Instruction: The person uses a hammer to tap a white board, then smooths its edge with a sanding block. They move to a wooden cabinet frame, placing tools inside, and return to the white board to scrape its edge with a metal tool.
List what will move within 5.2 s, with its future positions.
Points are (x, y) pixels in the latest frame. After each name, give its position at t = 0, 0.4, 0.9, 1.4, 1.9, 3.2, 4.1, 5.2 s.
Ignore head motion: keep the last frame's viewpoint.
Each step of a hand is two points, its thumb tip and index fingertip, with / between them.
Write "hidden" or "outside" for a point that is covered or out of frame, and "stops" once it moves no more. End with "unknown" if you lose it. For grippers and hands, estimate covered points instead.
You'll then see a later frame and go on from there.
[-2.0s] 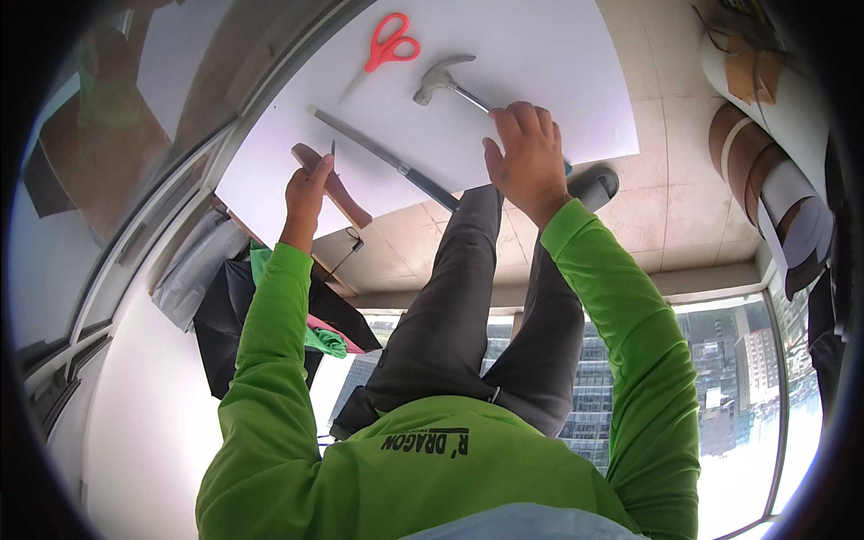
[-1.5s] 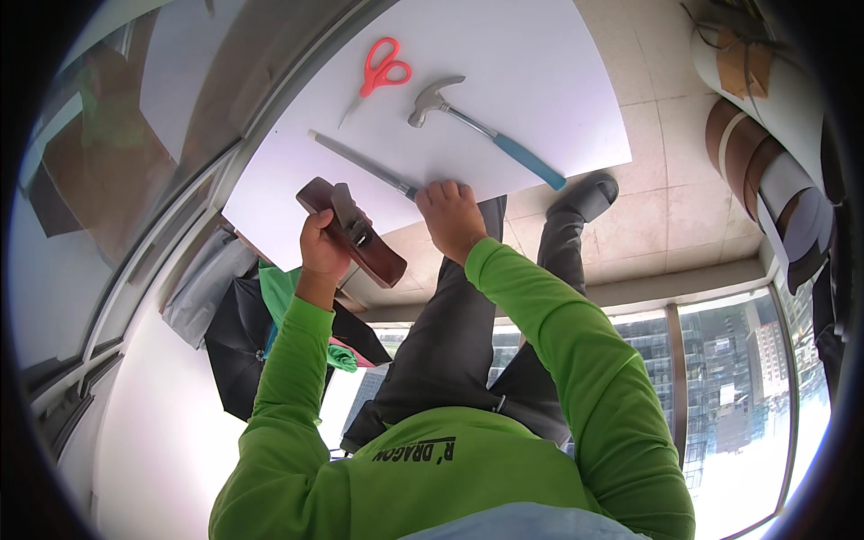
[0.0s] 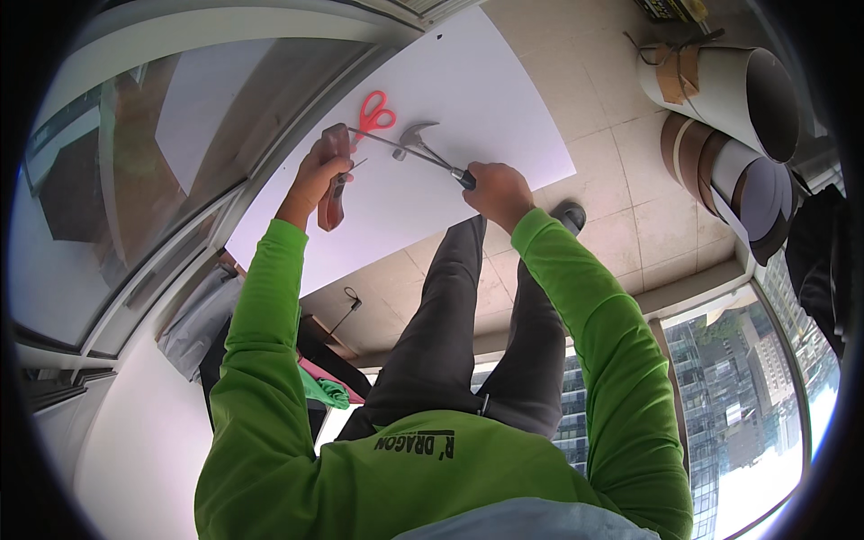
wooden hand plane: (333, 177) (344, 159) (441, 248) (598, 314) (660, 352) (739, 113) (757, 100) hidden
claw hammer with teal handle: (445, 163) (452, 169) (549, 241) (629, 345) (705, 401) hidden hidden hidden
long metal file with dark handle: (421, 155) (439, 150) (571, 197) (655, 305) (753, 347) hidden hidden hidden
red-handled scissors: (367, 123) (367, 123) (367, 123) (367, 123) (367, 123) (367, 123) (367, 123) (407, 126)
left hand: (344, 162)/(346, 144) (350, 144)/(358, 134) (422, 197)/(454, 216) (601, 339)/(609, 297) (639, 373)/(680, 363) (795, 172)/(790, 145) (385, 141)/(410, 162) (414, 178)/(439, 173)
right hand: (475, 189)/(474, 181) (466, 200)/(473, 189) (533, 272)/(527, 256) (610, 358)/(611, 349) (679, 408)/(689, 386) (810, 141)/(806, 122) (798, 112)/(793, 95) unknown

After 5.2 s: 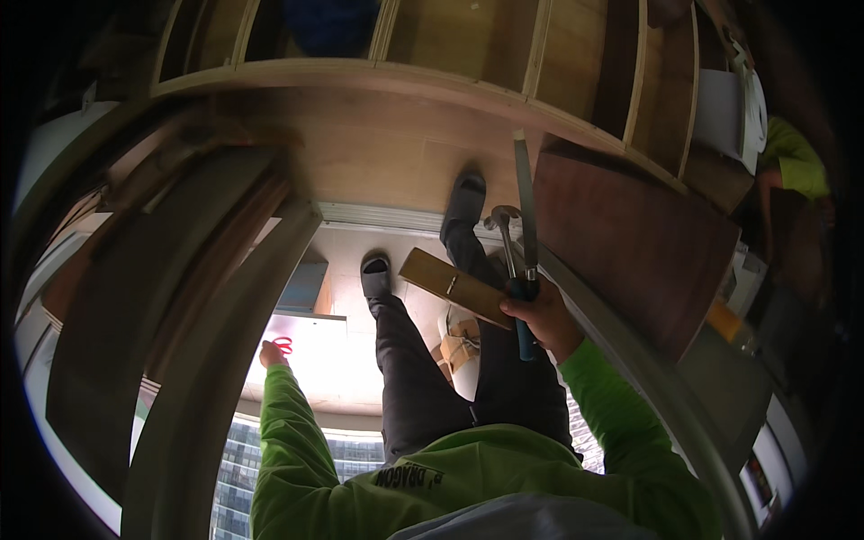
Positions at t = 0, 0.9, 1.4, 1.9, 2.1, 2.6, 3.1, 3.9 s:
wooden hand plane: (456, 288) (498, 61) (456, 15) (459, 23) (457, 8) (443, 18) (435, 31) (436, 44)
claw hammer with teal handle: (514, 278) (567, 91) (516, 33) (530, 30) (533, 41) (489, 49) (491, 64) (479, 60)
long metal file with dark handle: (528, 227) (573, 68) (541, 25) (533, 17) (540, 24) (498, 40) (497, 61) (513, 88)
red-handled scissors: (278, 346) (495, 74) (455, 27) (434, 20) (435, 6) (435, 9) (432, 38) hidden
left hand: (265, 337)/(281, 338) (451, 83)/(454, 91) (467, 61)/(440, 57) (445, 47)/(425, 39) (442, 30)/(421, 24) (432, 29)/(420, 21) (430, 53)/(420, 47) (425, 57)/(410, 50)
right hand: (505, 308)/(513, 291) (530, 104)/(542, 104) (486, 49)/(496, 51) (500, 51)/(508, 52) (508, 60)/(511, 62) (480, 59)/(479, 66) (487, 85)/(495, 92) (503, 120)/(503, 122)

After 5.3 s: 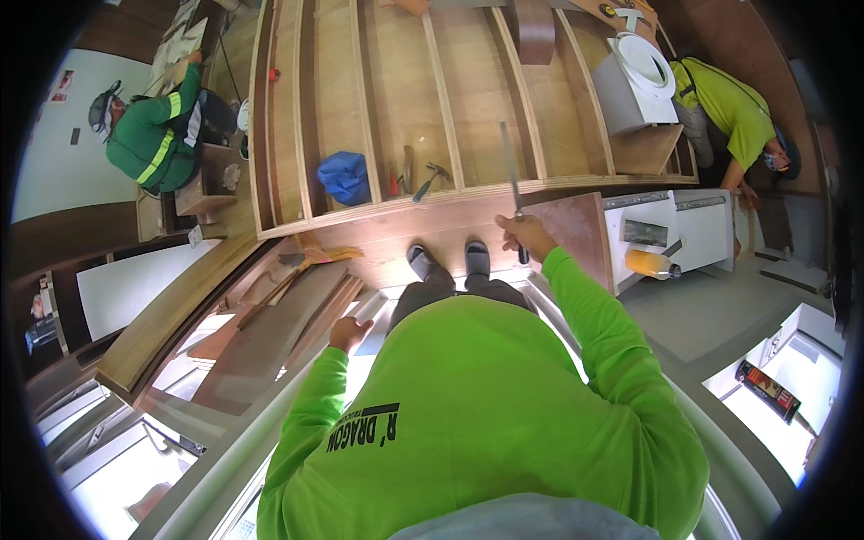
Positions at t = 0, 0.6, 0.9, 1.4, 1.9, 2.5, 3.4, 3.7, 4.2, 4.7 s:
long metal file with dark handle: (514, 190) (495, 192) (484, 166) (536, 151) (543, 143) (550, 138) (531, 130) (550, 153) (537, 148) (549, 147)
left hand: (372, 321)/(358, 321) (347, 306)/(343, 297) (364, 264)/(366, 273) (439, 127)/(448, 128) unknown
right hand: (499, 224)/(506, 232) (503, 221)/(507, 229) (485, 196)/(491, 200) (519, 155)/(524, 163) (543, 173)/(546, 175) (554, 169)/(555, 173) (555, 171)/(559, 173) (555, 176)/(563, 181) (538, 163)/(541, 170) (552, 158)/(553, 157)

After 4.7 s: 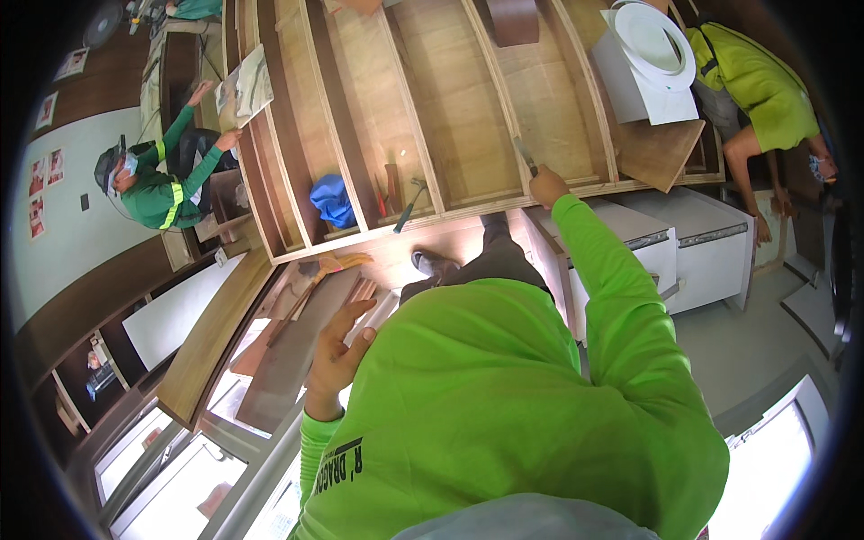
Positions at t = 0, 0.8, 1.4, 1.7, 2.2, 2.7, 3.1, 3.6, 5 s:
long metal file with dark handle: (531, 165) (459, 37) (480, 74) (511, 178) (517, 170) (518, 36) (522, 10) (540, 135) (518, 182)
left hand: (372, 330)/(370, 306) (345, 319)/(336, 294) (369, 298)/(370, 282) (367, 298)/(370, 282) (374, 306)/(375, 287) (372, 314)/(372, 297) (369, 316)/(371, 301) (355, 345)/(375, 321) (375, 372)/(383, 342)
right hand: (532, 181)/(538, 174) (457, 45)/(455, 46) (474, 97)/(483, 113) (509, 201)/(510, 206) (514, 191)/(515, 200) (503, 46)/(506, 55) (505, 19)/(513, 27) (524, 149)/(528, 158) (515, 207)/(521, 215)

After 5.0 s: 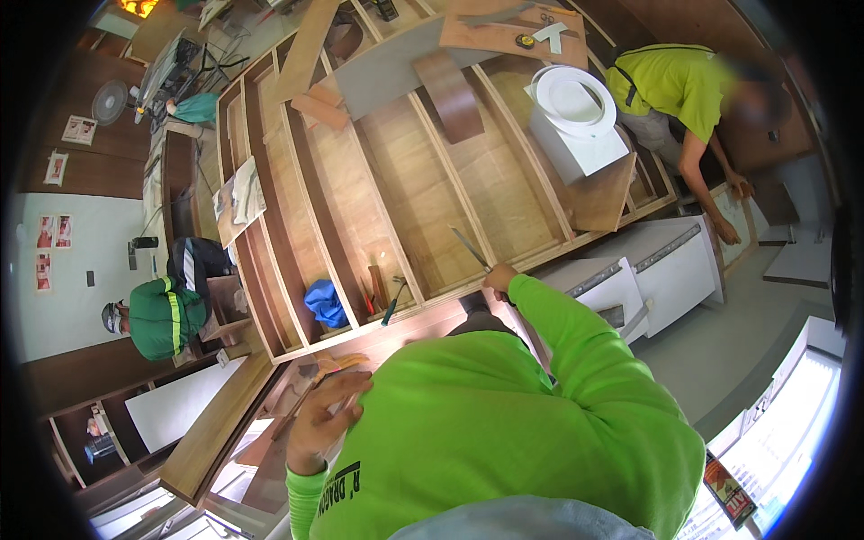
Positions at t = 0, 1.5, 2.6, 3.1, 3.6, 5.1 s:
long metal file with dark handle: (482, 261) (462, 241) (475, 252) (475, 247) (477, 247) hidden
left hand: (362, 415)/(368, 392) (366, 389)/(373, 372) (346, 368)/(355, 385) (364, 378)/(377, 363) (364, 374)/(376, 366) outside
right hand: (483, 284)/(490, 289) (465, 270)/(467, 273) (477, 275)/(472, 274) (474, 269)/(471, 271) (475, 270)/(474, 272) (490, 257)/(487, 256)

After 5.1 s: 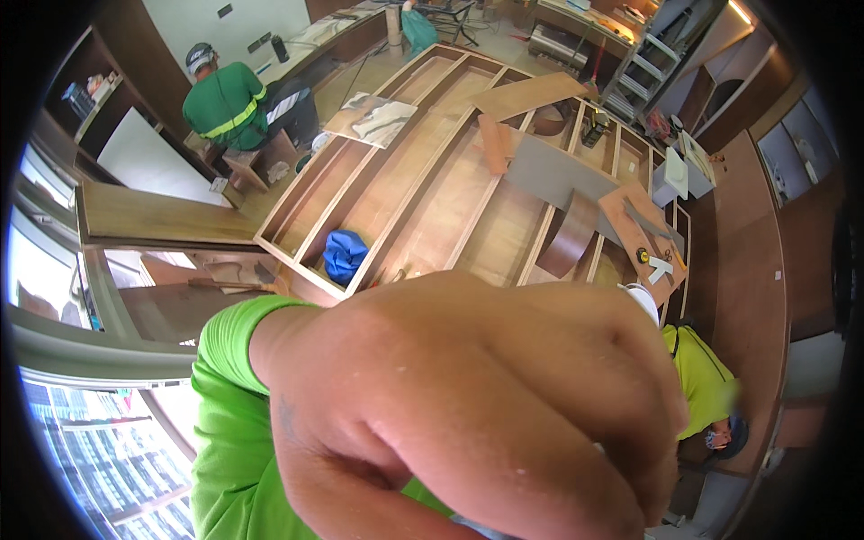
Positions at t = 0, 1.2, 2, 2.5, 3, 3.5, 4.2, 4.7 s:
long metal file with dark handle: hidden (434, 307) (390, 324) (382, 343) (400, 350) (389, 383) (320, 412) (327, 467)
left hand: (504, 525)/(587, 467) (308, 389)/(307, 361) (226, 452)/(221, 430) (220, 455)/(216, 436) (210, 446)/(206, 428) (176, 480)/(173, 466) (170, 480)/(173, 493) (173, 506)/(180, 501)
right hand: (483, 357)/(481, 355) (453, 333)/(452, 334) (425, 337)/(433, 335) (402, 351)/(406, 349) (410, 362)/(414, 363) (401, 398)/(400, 405) (333, 424)/(335, 422) (323, 471)/(326, 474)

